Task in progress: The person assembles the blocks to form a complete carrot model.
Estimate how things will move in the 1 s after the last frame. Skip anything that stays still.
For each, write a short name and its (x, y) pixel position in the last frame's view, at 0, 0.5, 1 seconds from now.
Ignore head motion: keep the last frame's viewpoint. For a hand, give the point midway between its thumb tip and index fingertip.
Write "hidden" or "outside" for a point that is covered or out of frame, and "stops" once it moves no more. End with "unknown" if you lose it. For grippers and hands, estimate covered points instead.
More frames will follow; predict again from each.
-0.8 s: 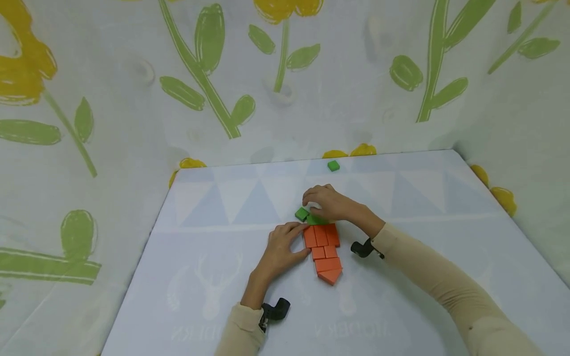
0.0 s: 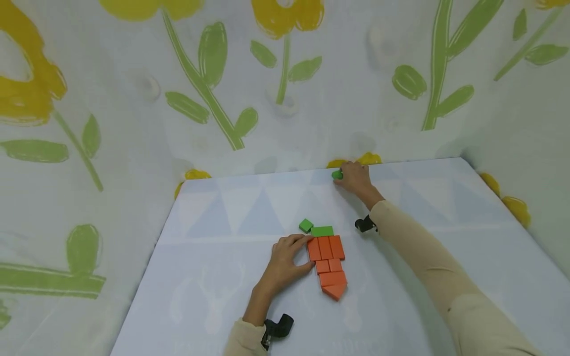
small green square block: (338, 175) (335, 190) (337, 214)
right hand: (338, 177) (335, 192) (337, 216)

